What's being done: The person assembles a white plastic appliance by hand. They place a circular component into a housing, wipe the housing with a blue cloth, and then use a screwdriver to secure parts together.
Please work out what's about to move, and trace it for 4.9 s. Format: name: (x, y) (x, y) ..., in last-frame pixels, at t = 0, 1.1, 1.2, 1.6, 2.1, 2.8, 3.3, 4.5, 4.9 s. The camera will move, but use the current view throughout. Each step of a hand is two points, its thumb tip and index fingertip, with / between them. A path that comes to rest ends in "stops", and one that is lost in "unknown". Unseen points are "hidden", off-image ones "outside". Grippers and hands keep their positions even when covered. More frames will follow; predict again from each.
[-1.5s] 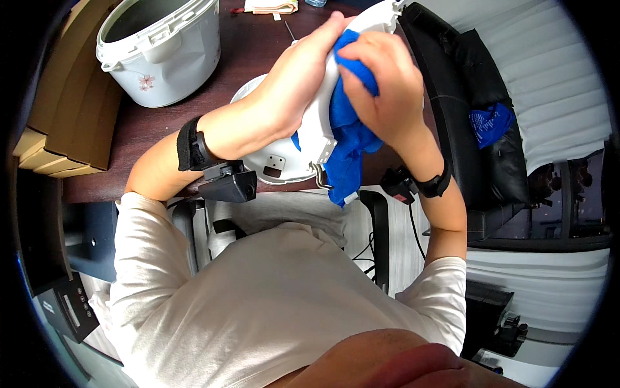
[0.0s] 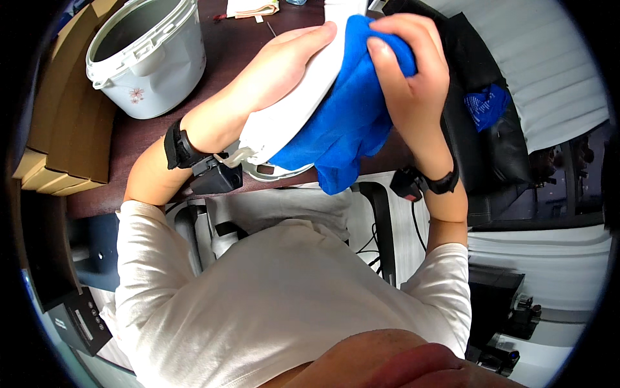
white curved plastic handle: (312, 87) (309, 87) (314, 87) (321, 71) (293, 94) (302, 68) (305, 74) (301, 65) (303, 62)
blue cloth: (347, 112) (340, 112) (353, 102) (300, 141) (299, 140) (366, 88) (354, 107) (322, 114) (330, 108)
left hand: (336, 18)/(354, 39) (343, 35)/(356, 39) (348, 37)/(359, 47) (346, 34)/(358, 32) (320, 10)/(328, 11) (335, 1)/(339, 29) (330, 15)/(359, 40) (309, 7)/(328, 14) (316, 5)/(323, 20)
right hand: (370, 44)/(375, 28) (370, 23)/(375, 9) (394, 13)/(394, 2) (312, 126)/(304, 109) (312, 79)/(315, 62) (416, 22)/(419, 14) (390, 16)/(399, 2) (324, 34)/(333, 18) (346, 31)/(351, 15)

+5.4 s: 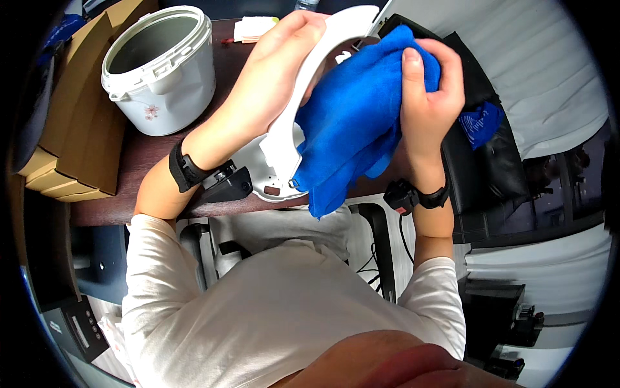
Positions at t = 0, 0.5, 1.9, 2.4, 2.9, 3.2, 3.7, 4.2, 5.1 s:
white curved plastic handle: (304, 76) (303, 109) (268, 85) (260, 85) (253, 73) (291, 71) (274, 71) (265, 124) (227, 141)
blue cloth: (356, 116) (316, 158) (304, 173) (309, 163) (312, 149) (369, 111) (353, 131) (362, 142) (372, 156)
round white plastic lid: (260, 163) (260, 163) (260, 163) (260, 163) (260, 163) (260, 163) (260, 163) (260, 163) (288, 152)
left hand: (317, 20)/(340, 27) (330, 39)/(346, 35) outside/(279, 34) (281, 4)/(291, 22) outside/(291, 6) (316, 35)/(317, 65) (318, 15)/(344, 39) (317, 84)/(310, 86) (246, 92)/(247, 105)
right hand: (404, 52)/(414, 45) (313, 97)/(319, 80) (304, 149)/(296, 133) (309, 124)/(311, 107) (315, 105)/(318, 89) (402, 45)/(410, 38) (376, 83)/(385, 71) unknown

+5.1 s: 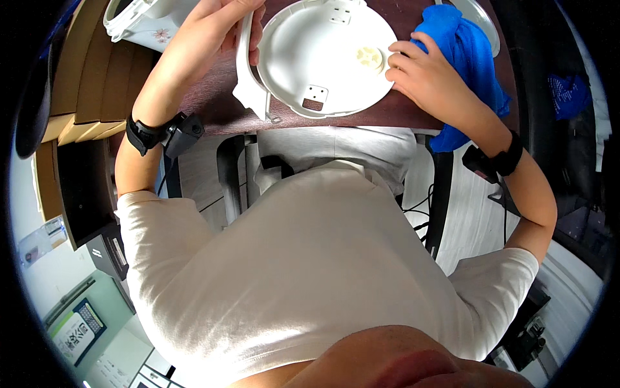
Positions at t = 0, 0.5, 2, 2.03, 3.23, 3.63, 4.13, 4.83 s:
white curved plastic handle: (243, 48) (112, 52) (302, 24) (301, 24) (302, 23) (294, 33) hidden hidden
round white plastic lid: (327, 58) (329, 8) (313, 42) (313, 42) (303, 45) (301, 44) (252, 15) (226, 62)
right hand: (396, 85)/(389, 73) outside outside (356, 3)/(353, 2) (343, 30)/(341, 48) (344, 22)/(340, 40) outside (305, 2)/(288, 24)

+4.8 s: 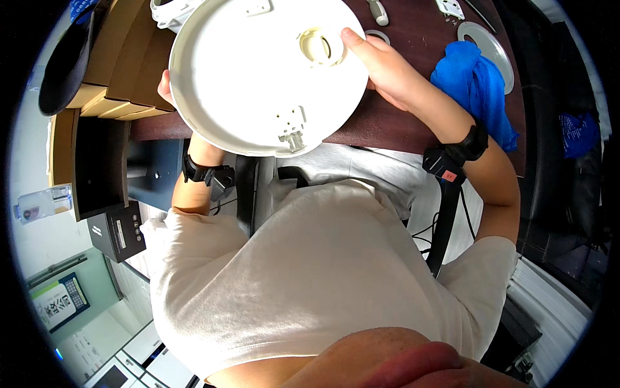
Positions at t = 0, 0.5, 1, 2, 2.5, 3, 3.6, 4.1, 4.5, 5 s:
round white plastic lid: (268, 70) (274, 92) (278, 96) (321, 81) (330, 75) (339, 70) stops
translucent gasket ring: (376, 40) (376, 40) (375, 42) (375, 67) (374, 67) (379, 61) (383, 6) outside outside outside
left hand: (163, 76)/(204, 50) (193, 83)/(228, 71) (212, 76)/(240, 73) (267, 42)/(268, 33) (275, 32)/(283, 25) (299, 39)/(304, 9) outside/(361, 6) outside outside outside
right hand: (344, 27)/(324, 45) (324, 63)/(317, 87) (376, 56)/(381, 44) (374, 56)/(371, 59) (381, 56)/(386, 56) (384, 50)/(388, 49) (396, 10)/(394, 18) (385, 2)/(373, 17) outside/(363, 14) (403, 9)/(400, 27)

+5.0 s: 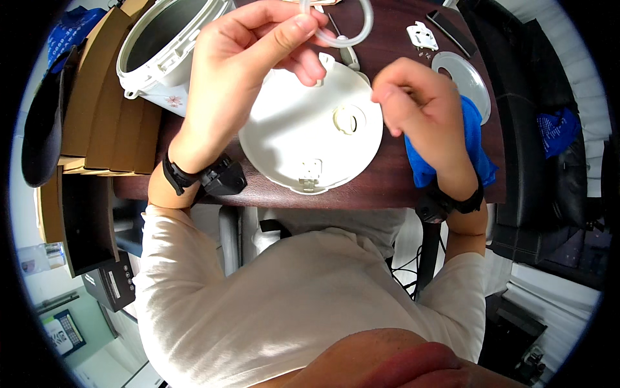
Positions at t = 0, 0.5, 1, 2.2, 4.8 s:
translucent gasket ring: (337, 16) (339, 103) (345, 119) (354, 121) (351, 122)
left hand: (300, 22)/(319, 23) (326, 90)/(331, 85) (335, 107)/(330, 104) (340, 134)/(363, 109) (306, 148)/(341, 136)
right hand: (375, 79)/(371, 97) (361, 94)/(370, 104) (354, 117)/(365, 118) (364, 117)/(371, 105) unknown

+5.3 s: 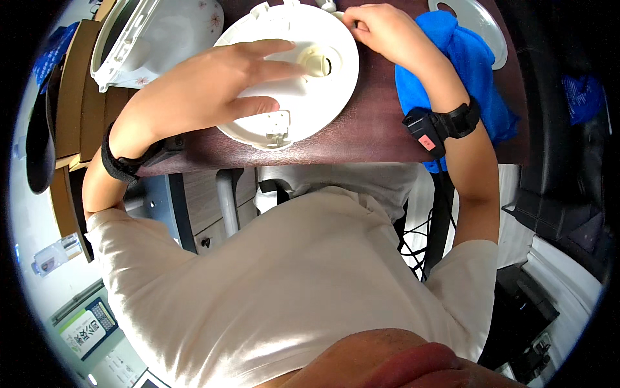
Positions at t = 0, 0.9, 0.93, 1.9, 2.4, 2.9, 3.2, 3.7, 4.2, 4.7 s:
cream plastic valve cap: (339, 17) (309, 44) (309, 47) (320, 62) (324, 68) (316, 72) (316, 64) stops
left hand: (268, 100)/(300, 73) (305, 63)/(316, 27) (306, 64)/(317, 29) (321, 74)/(317, 41) (323, 77)/(316, 58) (301, 83)/(333, 60) (310, 82)/(322, 57) (316, 74)/(317, 52) stops
right hand: (349, 25)/(344, 19) (346, 14)/(352, 31) (343, 15)/(352, 34) (342, 37)/(354, 53) (345, 43)/(361, 59) (345, 42)/(359, 55) (343, 42)/(357, 54) (343, 41)/(352, 45) (337, 37)/(347, 35) (337, 38)/(346, 34)

